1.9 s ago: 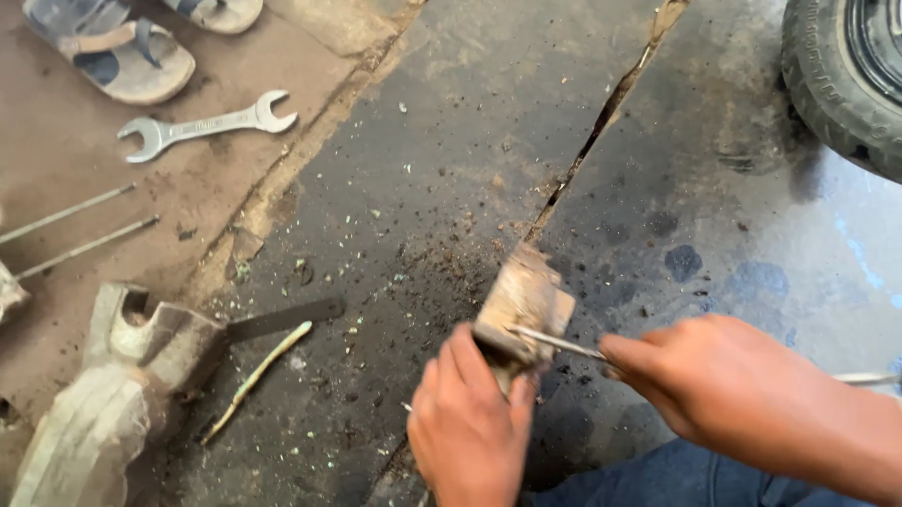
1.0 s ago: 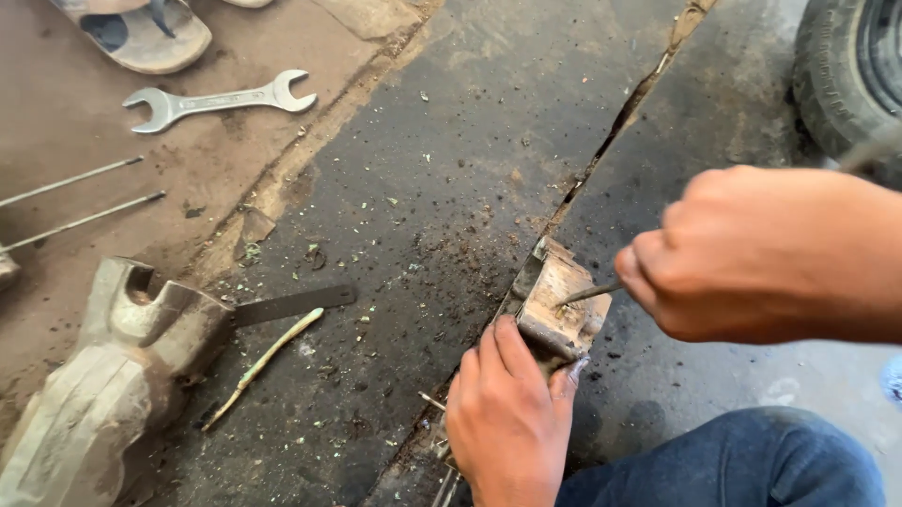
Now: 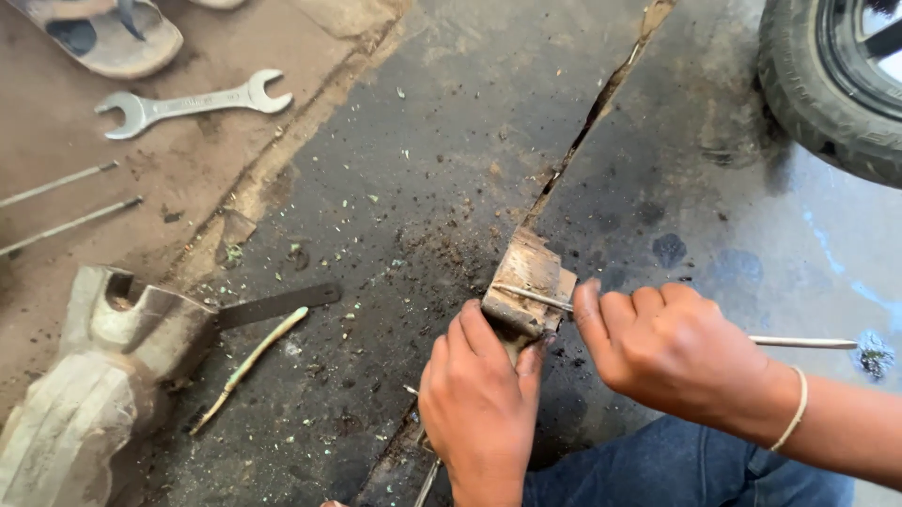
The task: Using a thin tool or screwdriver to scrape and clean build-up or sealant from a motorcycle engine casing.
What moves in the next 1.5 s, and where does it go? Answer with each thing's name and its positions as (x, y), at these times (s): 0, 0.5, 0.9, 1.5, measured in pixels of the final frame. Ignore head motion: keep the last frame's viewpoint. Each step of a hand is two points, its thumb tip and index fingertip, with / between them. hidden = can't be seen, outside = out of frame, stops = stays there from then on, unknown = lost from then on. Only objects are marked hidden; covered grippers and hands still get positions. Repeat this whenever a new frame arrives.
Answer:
long thin metal scraping tool: (674, 324) (706, 243) (716, 252) (661, 279)
left hand: (537, 350)/(473, 297) (548, 356)/(483, 305) (550, 354)/(480, 309) (526, 373)/(469, 320)
right hand: (620, 316)/(597, 281) (616, 309)/(643, 299) (629, 325)/(648, 310) (651, 279)/(631, 277)

